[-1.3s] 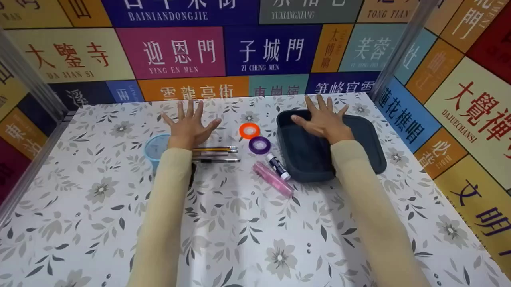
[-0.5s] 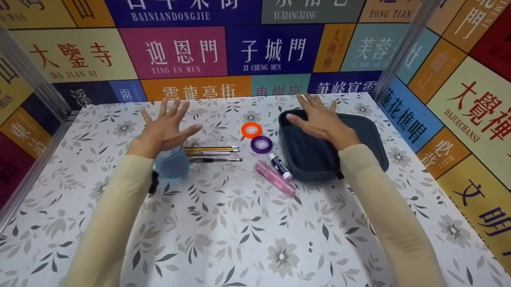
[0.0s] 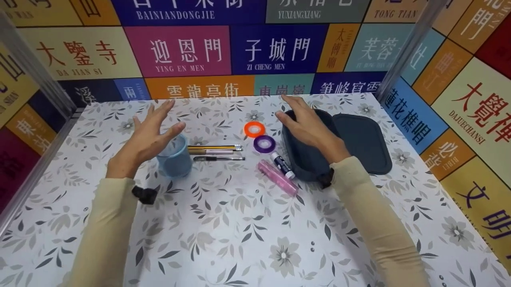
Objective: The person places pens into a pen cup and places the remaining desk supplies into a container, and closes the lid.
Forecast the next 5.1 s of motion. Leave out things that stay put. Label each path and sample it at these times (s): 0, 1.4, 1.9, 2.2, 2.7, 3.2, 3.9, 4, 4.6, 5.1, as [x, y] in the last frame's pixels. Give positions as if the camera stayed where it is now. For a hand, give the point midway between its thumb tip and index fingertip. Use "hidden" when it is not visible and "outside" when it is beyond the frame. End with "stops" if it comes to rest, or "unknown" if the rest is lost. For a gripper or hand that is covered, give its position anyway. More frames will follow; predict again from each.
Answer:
left hand: [186, 110] [160, 137] [166, 144] [171, 145] [175, 149] stops
right hand: [283, 101] [244, 136] [243, 144] [243, 148] [245, 153] [245, 153] [246, 153] [247, 151] [245, 129] [245, 119]

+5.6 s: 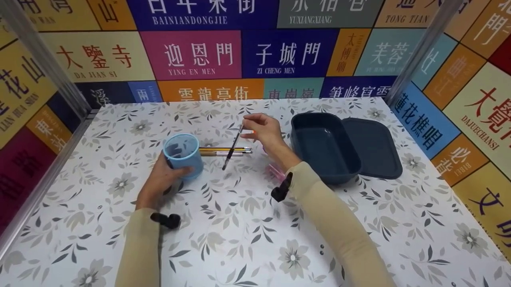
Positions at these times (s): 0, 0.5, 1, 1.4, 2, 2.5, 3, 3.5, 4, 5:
clear pen with black grip: [233, 147] [221, 141] [212, 129] [207, 128] [200, 139] [195, 144] stops
right hand: [249, 116] [239, 109] [230, 102] [229, 102] [215, 117] [212, 123] [228, 124] [241, 131] [243, 141] [246, 150]

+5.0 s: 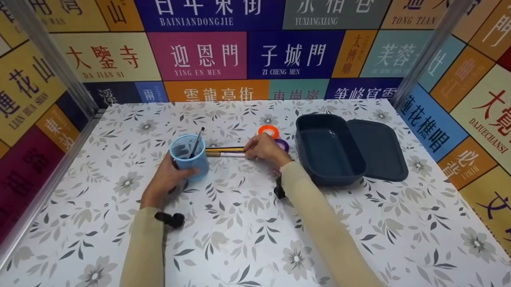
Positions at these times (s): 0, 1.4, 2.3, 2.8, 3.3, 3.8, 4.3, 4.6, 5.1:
white pen with gold cap: [228, 155] [228, 148] [236, 138] [231, 128] [225, 123] [213, 129] [208, 133] [205, 138] [202, 143]
right hand: [250, 150] [249, 138] [251, 115] [248, 105] [241, 100] [230, 105] [223, 111] [220, 117] [216, 128]

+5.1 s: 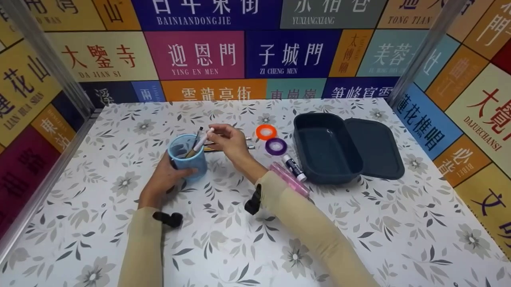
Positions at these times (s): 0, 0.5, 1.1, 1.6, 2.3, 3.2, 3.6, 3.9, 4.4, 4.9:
black and silver striped pencil: [224, 142] [224, 142] [224, 142] [224, 142] [224, 142] [224, 142] [225, 141] [225, 139] [224, 132] [230, 128]
right hand: [214, 127] [225, 126] [236, 124] [238, 122] [248, 127] [253, 133] [252, 136] [252, 132] [251, 117] [253, 106]

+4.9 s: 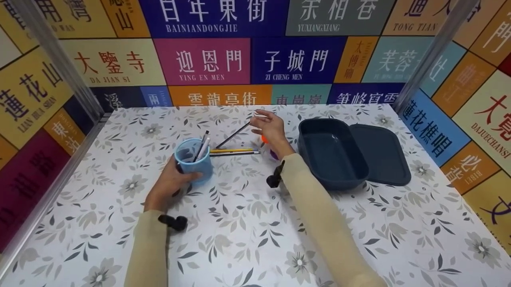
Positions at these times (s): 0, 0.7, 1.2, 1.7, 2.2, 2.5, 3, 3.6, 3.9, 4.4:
black and silver striped pencil: [236, 132] [235, 131] [229, 128] [217, 130] [212, 139] [209, 143] [208, 144] [209, 140] stops
right hand: [258, 111] [259, 104] [254, 98] [239, 100] [229, 109] [226, 117] [221, 126] [229, 125] [235, 129] [249, 132]

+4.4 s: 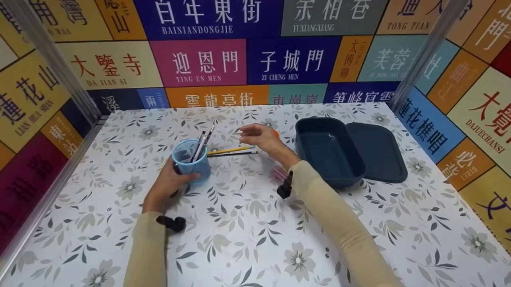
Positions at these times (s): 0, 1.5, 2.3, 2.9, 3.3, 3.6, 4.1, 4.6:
black and silver striped pencil: [232, 154] [232, 154] [231, 154] [230, 150] [228, 147] [227, 143] stops
right hand: [246, 132] [257, 145] [259, 148] [258, 143] [254, 134] [253, 124] [251, 121] [255, 114]

